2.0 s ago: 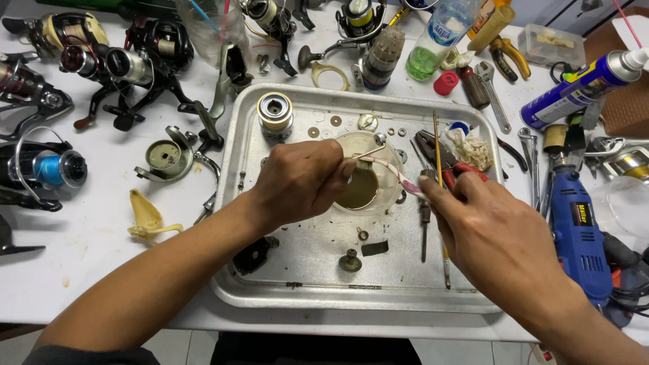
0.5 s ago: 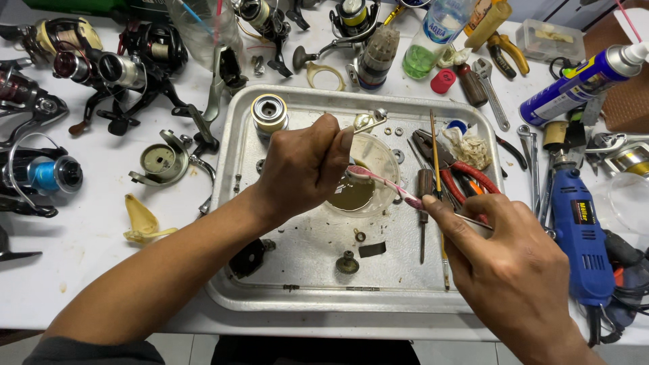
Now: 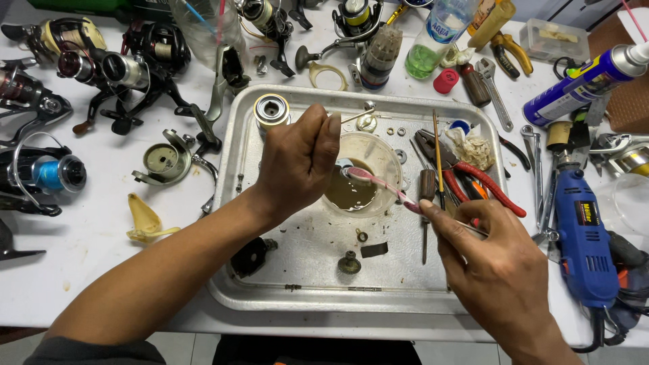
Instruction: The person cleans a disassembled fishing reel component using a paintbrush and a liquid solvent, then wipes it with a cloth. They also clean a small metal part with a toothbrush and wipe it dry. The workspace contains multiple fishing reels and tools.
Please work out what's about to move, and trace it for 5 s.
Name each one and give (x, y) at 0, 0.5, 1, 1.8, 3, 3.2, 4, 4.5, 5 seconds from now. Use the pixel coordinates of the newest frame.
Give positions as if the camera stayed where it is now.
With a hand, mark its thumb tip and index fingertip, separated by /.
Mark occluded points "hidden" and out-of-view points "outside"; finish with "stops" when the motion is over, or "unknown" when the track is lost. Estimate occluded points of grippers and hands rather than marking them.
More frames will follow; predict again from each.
pink and white toothbrush: (412, 206) (413, 206) (406, 210) (385, 181) (447, 194) (436, 203) (421, 220) stops
curved metal reel bail wire: (349, 120) (359, 126) (354, 124) (367, 143) (385, 183) (391, 222) (380, 198) (388, 206) (338, 146)
left hand: (334, 125)/(322, 148) (342, 131)/(326, 154) (339, 128)/(325, 152) (354, 149)/(335, 162) (377, 191)/(349, 190) (377, 200)/(353, 216) (385, 196)/(347, 189) (384, 185)/(354, 193) (354, 223)/(333, 173)
right hand: (441, 228)/(424, 202) (440, 229)/(425, 202) (435, 234)/(415, 207) (420, 188)/(404, 185) (476, 219)/(463, 193) (464, 226)/(453, 202) (435, 245)/(431, 210) (393, 185)/(379, 136) (369, 144)/(369, 132)

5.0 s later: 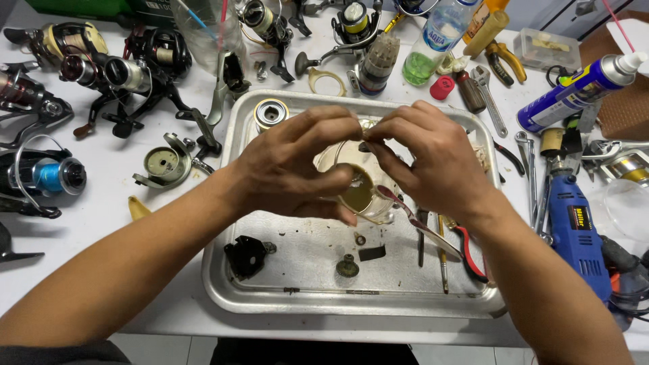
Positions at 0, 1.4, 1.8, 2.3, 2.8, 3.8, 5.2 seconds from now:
curved metal reel bail wire: (340, 150) (327, 150) (329, 152) (295, 178) (299, 174) (311, 208) (364, 249)
crumpled stained white cloth: (481, 158) (481, 158) (481, 158) (464, 150) (488, 114) (419, 136) (353, 174)
left hand: (355, 225)/(335, 176) (316, 163)/(316, 152) (319, 164)/(320, 158) (298, 121)/(308, 136) (311, 128)/(320, 143) (329, 147)/(335, 170) (341, 166)/(345, 195)
right hand: (370, 148)/(369, 136) (354, 212)/(364, 139) (388, 188)/(461, 111) (464, 147)/(468, 135) (493, 120)/(501, 118) (418, 138)/(418, 122) (369, 180)/(358, 175)

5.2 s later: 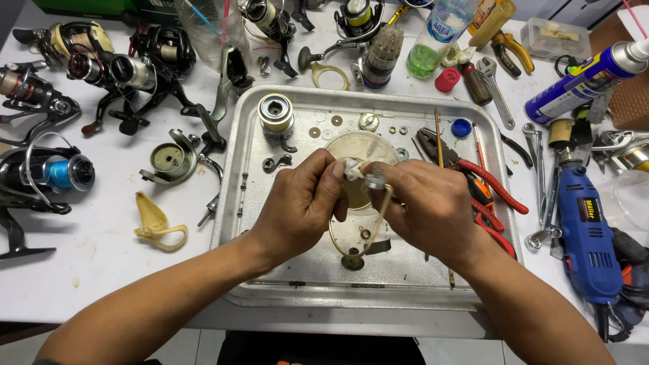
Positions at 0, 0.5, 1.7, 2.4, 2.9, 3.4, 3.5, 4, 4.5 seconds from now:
curved metal reel bail wire: (367, 245) (362, 265) (352, 297) (345, 220) (323, 206) (297, 191) (299, 194) (353, 187) (353, 178)
crumpled stained white cloth: (354, 169) (368, 179) (375, 189) (378, 177) (355, 218) (396, 157) (368, 185) (407, 172) (386, 162)
left hand: (342, 162)/(347, 191) (346, 174)/(342, 200) (355, 195)/(347, 207) (351, 199)/(345, 196) (338, 203)/(342, 199) (283, 133)/(275, 143) (290, 134)/(281, 143) (315, 145)/(340, 181) (296, 135)/(309, 166)
right hand: (371, 175)/(360, 171) (371, 191)/(363, 190) (375, 206)/(365, 204) (379, 184)/(378, 169) (368, 225)/(346, 180) (392, 155)/(381, 148) (373, 216)/(349, 179) (389, 193)/(388, 201) (381, 193)/(366, 135)

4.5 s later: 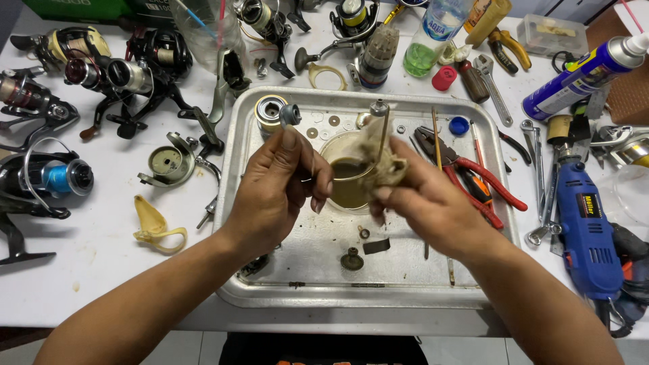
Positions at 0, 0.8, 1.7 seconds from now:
curved metal reel bail wire: (350, 178) (324, 182) (199, 73)
crumpled stained white cloth: (380, 162) (422, 145) (513, 79)
left hand: (292, 137)/(306, 167) (293, 154)/(290, 175) (216, 86)/(248, 93)
right hand: (378, 193)/(362, 136) (409, 181)/(404, 135) (500, 82)/(481, 80)

